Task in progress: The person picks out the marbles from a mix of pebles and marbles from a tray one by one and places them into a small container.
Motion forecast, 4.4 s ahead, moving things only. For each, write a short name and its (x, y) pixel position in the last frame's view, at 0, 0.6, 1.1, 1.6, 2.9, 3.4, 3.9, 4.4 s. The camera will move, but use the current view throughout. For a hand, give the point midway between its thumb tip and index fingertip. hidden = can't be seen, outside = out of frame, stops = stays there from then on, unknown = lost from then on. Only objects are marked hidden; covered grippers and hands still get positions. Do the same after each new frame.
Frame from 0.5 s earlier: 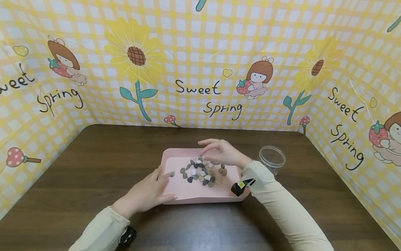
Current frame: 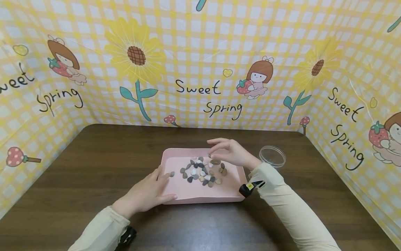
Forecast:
small glass marble: (209, 155) (219, 156) (229, 153) (241, 152) hidden hidden hidden hidden
right hand: (203, 155) (213, 155) (223, 153) (234, 152) (264, 149) (269, 148) stops

